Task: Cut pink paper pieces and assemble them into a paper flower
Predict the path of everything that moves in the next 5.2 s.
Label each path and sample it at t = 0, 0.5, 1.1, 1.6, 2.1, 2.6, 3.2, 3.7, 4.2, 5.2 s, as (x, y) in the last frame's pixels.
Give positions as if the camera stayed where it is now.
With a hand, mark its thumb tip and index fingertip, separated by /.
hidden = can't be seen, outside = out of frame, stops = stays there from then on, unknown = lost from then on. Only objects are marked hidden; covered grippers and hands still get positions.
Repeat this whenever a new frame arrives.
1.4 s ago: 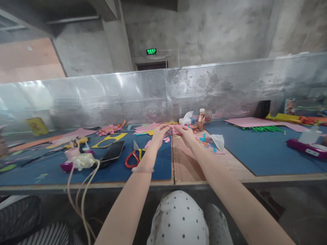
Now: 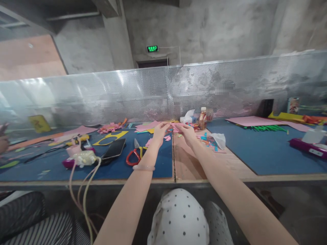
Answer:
left hand: (171, 123)/(171, 123) (171, 123)/(171, 124) (172, 124)/(171, 124) (173, 125)/(172, 124) (172, 125)/(172, 125) (173, 125)/(172, 125) (173, 125)/(172, 125) (173, 126)/(173, 127) (171, 127)/(172, 128) (175, 131)/(172, 132)
right hand: (177, 125)/(174, 124) (177, 125)/(174, 125) (177, 125)/(174, 125) (176, 125)/(174, 124) (176, 125)/(174, 124) (176, 125)/(174, 125) (176, 125)/(174, 125) (175, 126)/(174, 128) (175, 127)/(174, 129) (174, 130)/(173, 132)

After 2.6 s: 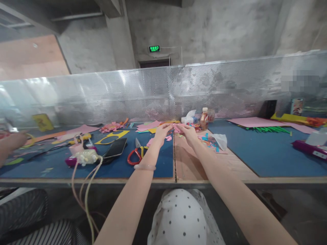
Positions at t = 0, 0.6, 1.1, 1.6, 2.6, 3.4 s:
left hand: (174, 125)/(173, 125) (174, 125)/(173, 125) (174, 126)/(174, 127) (173, 127)/(173, 128) (176, 131)/(174, 132) (171, 127)/(170, 127)
right hand: (177, 125)/(175, 126) (178, 125)/(175, 125) (176, 126)/(175, 129) (177, 128)/(176, 129) (176, 130)/(174, 132) (172, 130)/(172, 133)

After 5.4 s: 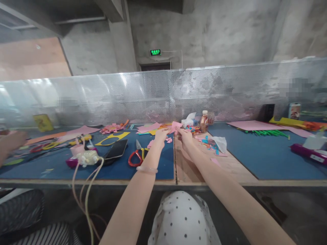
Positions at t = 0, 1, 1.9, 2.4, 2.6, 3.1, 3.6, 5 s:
small pink paper piece: (175, 127) (175, 129) (173, 129) (172, 131) (171, 130) (174, 135) (172, 129) (176, 128)
right hand: (176, 127)/(180, 133) (172, 133)/(177, 140) (171, 136)/(175, 141) (173, 136)/(171, 132) (173, 131)/(171, 132) (177, 129)/(176, 129) (178, 129)/(179, 128) (183, 126)/(179, 126)

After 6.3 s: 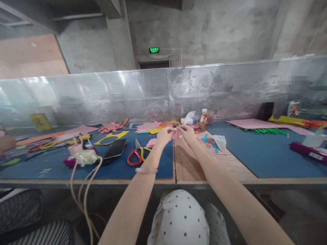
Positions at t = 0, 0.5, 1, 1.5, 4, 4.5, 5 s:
small pink paper piece: (175, 133) (174, 132) (153, 123) (168, 123) (162, 118) (163, 112) (161, 108)
red and yellow scissors: (137, 154) (137, 154) (137, 154) (137, 154) hidden (176, 135) (174, 135)
left hand: (176, 131)/(175, 132) (174, 131)/(172, 132) (154, 122)/(154, 123) (167, 122)/(166, 123) (164, 119)/(163, 122) (164, 112)/(162, 114) (163, 108)/(159, 108)
right hand: (177, 127)/(177, 128) (177, 128)/(176, 131) (185, 129)/(181, 127) (156, 154)/(150, 151) unknown

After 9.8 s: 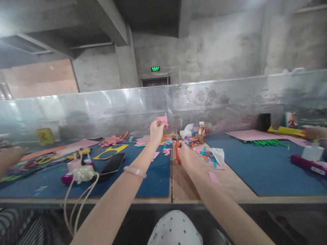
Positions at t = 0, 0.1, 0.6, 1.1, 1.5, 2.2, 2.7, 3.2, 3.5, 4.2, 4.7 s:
small pink paper piece: (162, 121) (161, 119) (155, 135) hidden hidden (170, 142) (167, 145) (167, 145) (167, 145) (165, 145) (162, 142)
red and yellow scissors: (178, 147) (171, 148) (159, 166) stops
left hand: (166, 121)/(165, 121) (164, 119)/(162, 119) (156, 135)/(157, 134) (163, 145)/(166, 142) (162, 146)/(165, 141) (169, 142)/(171, 141) (167, 145)/(169, 143) (169, 150)/(170, 144) (168, 148)/(169, 146) (163, 144)/(164, 147) (161, 140)/(161, 143)
right hand: (173, 145)/(174, 146) (169, 149)/(171, 149) (168, 149)/(163, 150) (173, 149)/(168, 149) (173, 148)/(172, 149) (175, 139)/(174, 141) (168, 147)/(170, 148) (167, 146)/(172, 148) (168, 146)/(173, 148) (164, 145)/(166, 148) (162, 142)/(160, 144)

